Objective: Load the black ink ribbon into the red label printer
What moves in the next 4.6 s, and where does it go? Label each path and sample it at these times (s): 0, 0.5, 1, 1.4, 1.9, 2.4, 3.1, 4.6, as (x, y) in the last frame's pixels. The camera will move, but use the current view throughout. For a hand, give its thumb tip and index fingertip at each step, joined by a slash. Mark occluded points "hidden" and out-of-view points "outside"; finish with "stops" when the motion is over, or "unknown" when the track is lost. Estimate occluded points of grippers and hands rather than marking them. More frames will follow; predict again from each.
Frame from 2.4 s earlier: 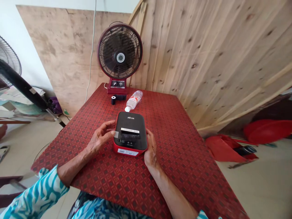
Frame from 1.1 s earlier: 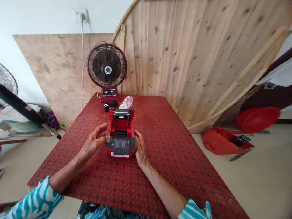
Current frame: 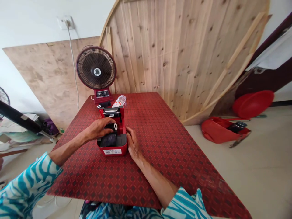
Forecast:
black ink ribbon roll: (111, 127) (85, 127) (97, 126) (99, 125) (101, 124) (100, 124) (95, 123) (95, 123)
left hand: (113, 131)/(116, 125) (87, 128)/(88, 124) (99, 126)/(101, 122) (100, 125)/(103, 121) (99, 122)/(99, 118) (100, 127)/(101, 122) (95, 125)/(99, 121) (109, 136)/(114, 134)

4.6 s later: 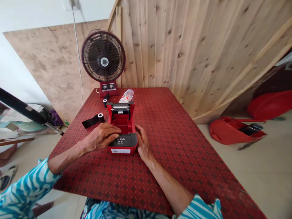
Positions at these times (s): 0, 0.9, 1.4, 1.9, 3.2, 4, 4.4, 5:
black ink ribbon roll: (105, 103) (105, 103) (106, 103) (97, 100) (119, 121) (109, 129) (122, 126) (122, 127)
left hand: (117, 135)/(123, 132) (95, 113)/(97, 111) (108, 104)/(107, 102) (97, 101)/(99, 99) (123, 127)/(121, 118) (106, 133)/(118, 121) (121, 129)/(126, 123) (125, 129)/(127, 125)

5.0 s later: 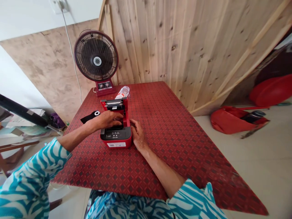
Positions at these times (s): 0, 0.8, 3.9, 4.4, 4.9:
left hand: (120, 124)/(123, 121) (115, 130)/(117, 132) (105, 133)/(107, 118) (105, 133)/(108, 119) (103, 125)/(106, 117)
right hand: (131, 126)/(128, 120) (131, 126)/(128, 121) (133, 126)/(132, 117) (125, 127)/(122, 124) (133, 124)/(129, 118)

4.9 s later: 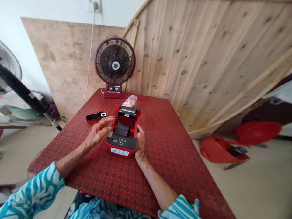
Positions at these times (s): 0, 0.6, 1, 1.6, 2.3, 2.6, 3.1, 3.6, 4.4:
black ink ribbon roll: (122, 129) (121, 128) (121, 128) (125, 125) (92, 124) (96, 129) (95, 131) (86, 123) (87, 132)
left hand: (112, 127)/(115, 119) (123, 124)/(124, 125) (120, 129)/(122, 129) (123, 128)/(126, 124) (98, 127)/(97, 120) (99, 128)/(100, 122) (94, 132)/(98, 126) (89, 125)/(86, 121) (102, 118)/(109, 109)

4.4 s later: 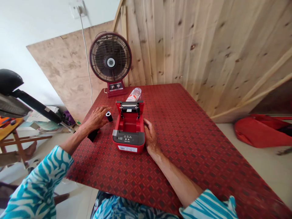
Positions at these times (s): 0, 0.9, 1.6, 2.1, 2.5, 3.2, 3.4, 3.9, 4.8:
black ink ribbon roll: (109, 117) (107, 109) (131, 120) (136, 127) (130, 120) (127, 110) (134, 123) (130, 126) (130, 128)
left hand: (107, 119)/(112, 109) (103, 111)/(103, 100) (129, 122)/(136, 122) (132, 126)/(143, 123) (125, 119)/(123, 113) (119, 109)/(121, 107) (129, 122)/(125, 118) (126, 127)/(129, 123) (125, 127)/(127, 127)

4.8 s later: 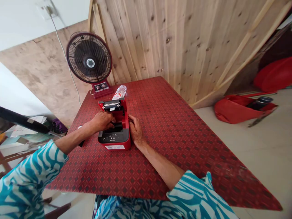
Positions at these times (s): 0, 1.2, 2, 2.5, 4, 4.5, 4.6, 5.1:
black ink ribbon roll: (116, 127) (113, 129) (106, 134) hidden hidden (106, 125) stops
left hand: (112, 127)/(115, 126) (111, 146)/(115, 147) (107, 149)/(114, 148) (109, 151)/(115, 150) (103, 134)/(104, 121) (104, 135)/(105, 120) (104, 135)/(105, 121) (103, 133)/(106, 128)
right hand: (131, 122)/(127, 116) (130, 122)/(127, 116) (129, 103)/(127, 100) (128, 120)/(127, 123) unknown

